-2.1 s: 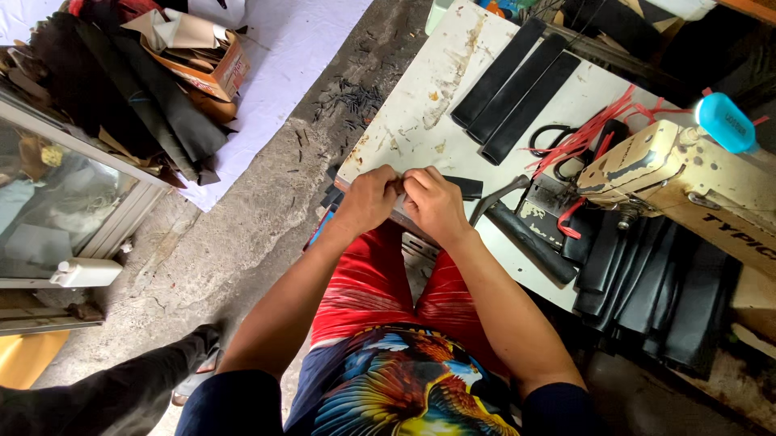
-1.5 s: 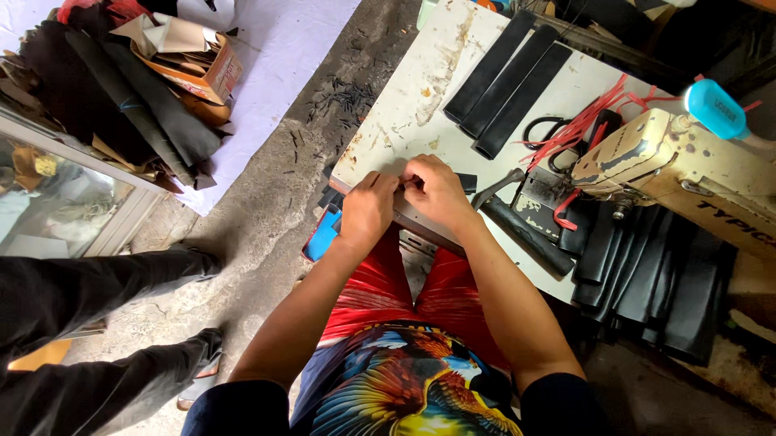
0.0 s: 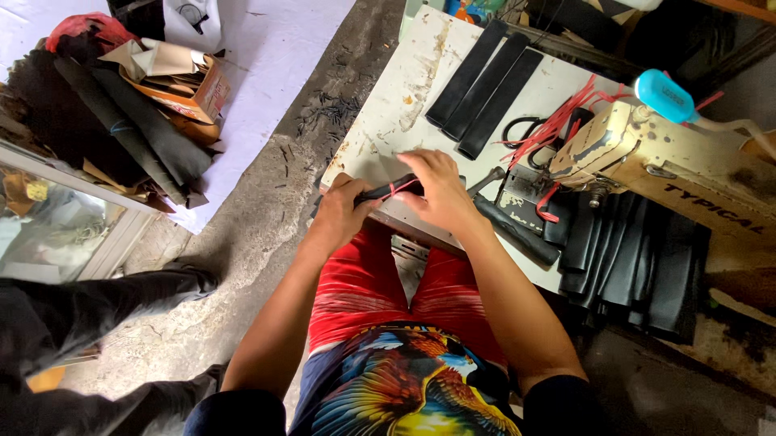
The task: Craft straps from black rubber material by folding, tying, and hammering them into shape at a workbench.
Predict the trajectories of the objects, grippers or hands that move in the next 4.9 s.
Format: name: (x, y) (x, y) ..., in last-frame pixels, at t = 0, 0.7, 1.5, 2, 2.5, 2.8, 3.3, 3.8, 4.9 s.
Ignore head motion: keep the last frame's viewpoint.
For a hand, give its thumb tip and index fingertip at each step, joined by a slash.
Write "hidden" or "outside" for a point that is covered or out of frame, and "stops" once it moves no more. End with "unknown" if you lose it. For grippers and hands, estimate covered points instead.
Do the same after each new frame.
black rubber strap with red tie: (390, 189) (380, 211) (370, 205) (369, 202) (377, 209) (379, 213) (383, 213) (369, 212) (367, 199)
left hand: (377, 208)/(373, 197) (348, 214)/(363, 212) (372, 203)/(378, 194) (370, 202)/(372, 184) (377, 205)/(384, 194) (378, 205)/(382, 197) (381, 214)/(380, 223) (362, 202)/(362, 213) (371, 185)/(373, 195)
right hand: (396, 196)/(395, 157) (394, 219)/(394, 209) (387, 223)/(392, 219) (380, 224)/(381, 213) (387, 233)/(391, 233) (386, 233)/(389, 236) (384, 236)/(390, 241) (390, 254)/(396, 234) (394, 249)/(391, 255)

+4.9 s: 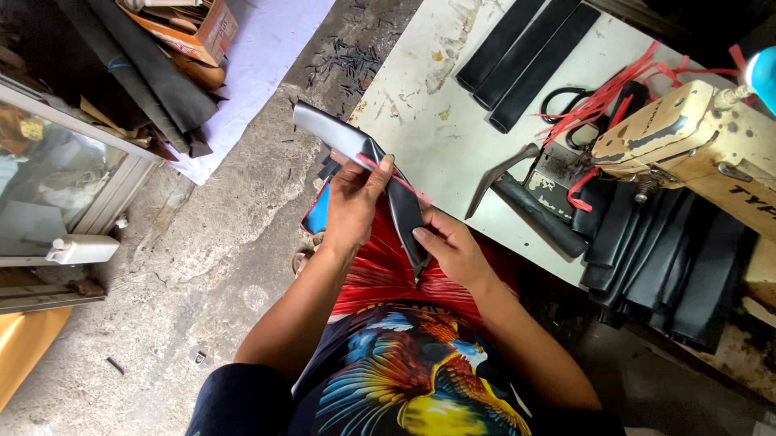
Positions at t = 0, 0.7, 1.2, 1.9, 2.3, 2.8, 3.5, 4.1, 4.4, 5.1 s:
black rubber strap with red tie: (386, 173) (411, 179) (418, 147) (416, 154) (414, 158) (411, 157) (411, 153) (417, 157) (406, 163) (416, 161)
hammer with black handle: (524, 205) (524, 205) (524, 205) (524, 205) (521, 201) (447, 184) (440, 149) (523, 173) (524, 199) (495, 182)
left hand: (391, 158)/(392, 168) (403, 158)/(400, 163) (410, 126)/(378, 115) (431, 172)/(411, 132) (429, 182)/(409, 132) (429, 182)/(409, 131) (429, 188)/(389, 105) (423, 156)/(420, 116) (404, 176)/(405, 159) (417, 179)/(407, 153)
right hand: (411, 231)/(407, 236) (421, 191)/(416, 194) (417, 171)/(443, 132) (420, 200)/(421, 167) (514, 220)/(543, 206) (444, 200)/(450, 203) (435, 163)/(449, 171) (513, 191)/(537, 181) (525, 218)/(543, 197) (489, 200)/(491, 198)

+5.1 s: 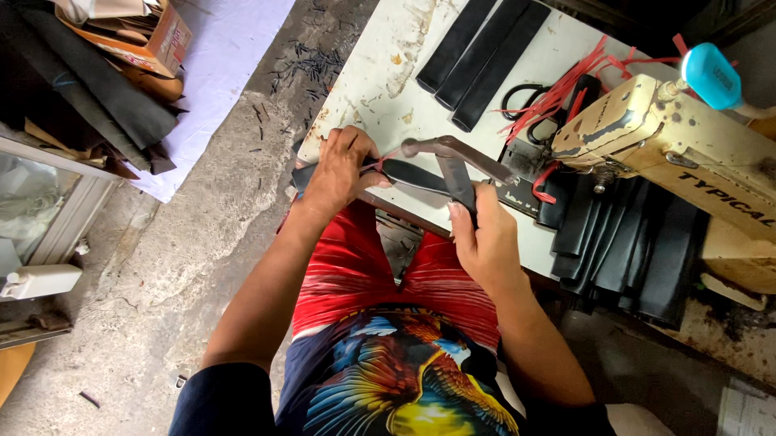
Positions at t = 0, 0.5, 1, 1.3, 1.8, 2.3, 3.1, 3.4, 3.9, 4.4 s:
black rubber strap with red tie: (383, 166) (377, 163) (353, 189) (360, 201) (375, 264) (328, 304) (326, 296) (319, 247) (277, 222) (264, 224)
hammer with black handle: (460, 184) (435, 174) (492, 188) (500, 197) stops
left hand: (385, 184)/(373, 158) (385, 182)/(372, 155) (359, 205)/(342, 186) (355, 207)/(347, 209) (371, 265)/(369, 258) (321, 301)/(318, 308) (322, 289)/(332, 296) (304, 262)/(314, 262) (253, 236)/(265, 251) (263, 208)/(265, 207)
right hand: (455, 203)/(458, 200) (427, 190)/(433, 191) (489, 204)/(508, 185) (429, 212)/(441, 184) (380, 265)/(382, 260) (368, 328)/(384, 312) (393, 247)/(384, 266) (400, 200)/(385, 227) (351, 166)/(351, 186) (327, 187)/(294, 136)

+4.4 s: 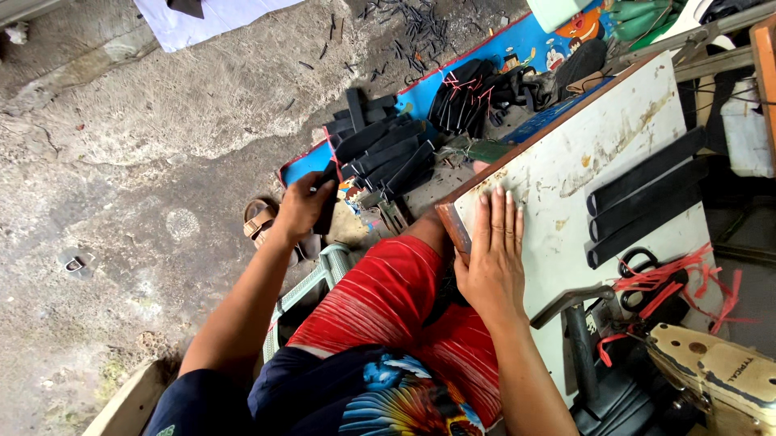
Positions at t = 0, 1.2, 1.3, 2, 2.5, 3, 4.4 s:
black rubber strip: (645, 171) (645, 171) (645, 171) (654, 181) (636, 299) (583, 327) (542, 270)
left hand: (337, 186)/(333, 180) (335, 185)/(320, 184) (373, 154)/(359, 154) (600, 178)/(588, 168) (553, 331)/(547, 320) (538, 288)/(557, 280) (505, 305)/(528, 266)
right hand: (457, 248)/(482, 196) (454, 256)/(494, 203) (470, 265)/(507, 231) (560, 355)/(587, 337) (584, 384)/(594, 346) (589, 321)/(572, 308) (531, 280)/(545, 256)

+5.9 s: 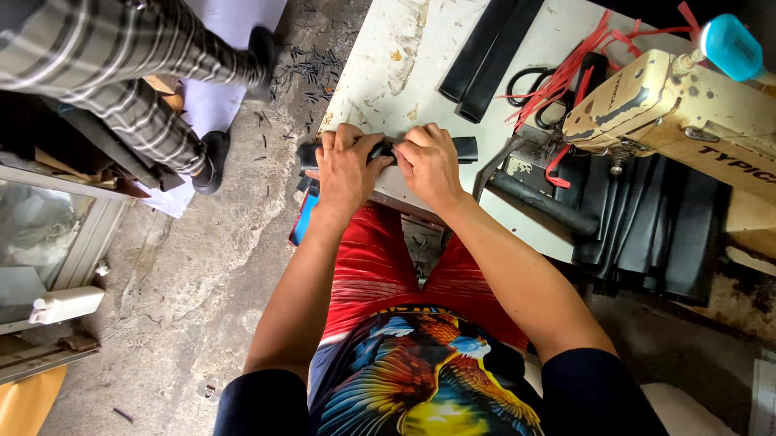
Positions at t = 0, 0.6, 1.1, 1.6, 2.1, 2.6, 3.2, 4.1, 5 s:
black rubber strip: (387, 150) (385, 151) (382, 153) (381, 153) (377, 155) (373, 156) (373, 158) (370, 156) (379, 159)
left hand: (385, 160)/(381, 141) (387, 160)/(379, 146) (384, 159)/(368, 151) (387, 185)/(372, 156) (388, 186)/(370, 154) (387, 191)/(362, 155) (387, 193)/(361, 155) (384, 202)/(365, 154) (382, 201)/(366, 151)
right hand: (396, 149)/(398, 153) (395, 161)/(394, 141) (395, 151)/(394, 153) (395, 150)/(390, 149) (383, 154)/(382, 145) (377, 153)/(378, 150) (379, 152)/(377, 153) (375, 163)/(378, 168) (393, 174)/(388, 170)

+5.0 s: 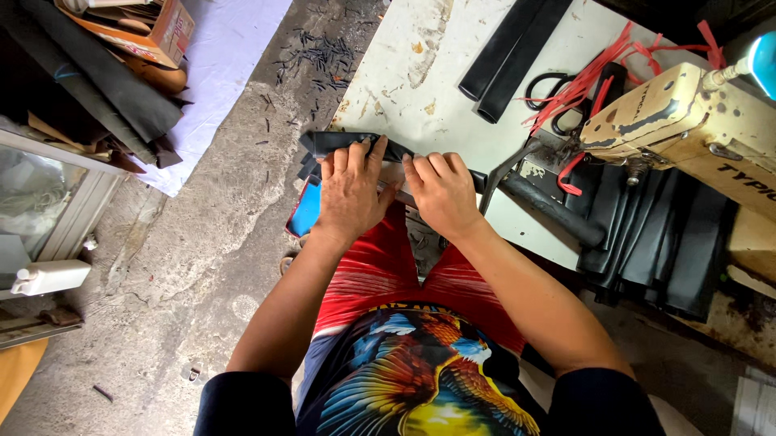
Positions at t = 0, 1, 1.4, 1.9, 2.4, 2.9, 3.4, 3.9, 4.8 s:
black rubber strip: (395, 150) (391, 150) (396, 151) (398, 152) (396, 154) (410, 186) (418, 212) (426, 205) (424, 207)
left hand: (393, 193)/(381, 141) (385, 187)/(379, 150) (386, 190)/(390, 146) (382, 173)/(393, 148) (390, 146)/(391, 134) (395, 180)/(396, 178) (414, 216)/(420, 214) (418, 219)/(434, 205) (419, 212)/(424, 215)
right hand: (410, 167)/(405, 162) (410, 164)/(402, 157) (405, 168)/(401, 163) (383, 207)/(403, 161) (374, 223)/(400, 161) (405, 199)/(407, 171) (419, 213)/(417, 211) (424, 211)/(427, 211) (429, 221)/(434, 215)

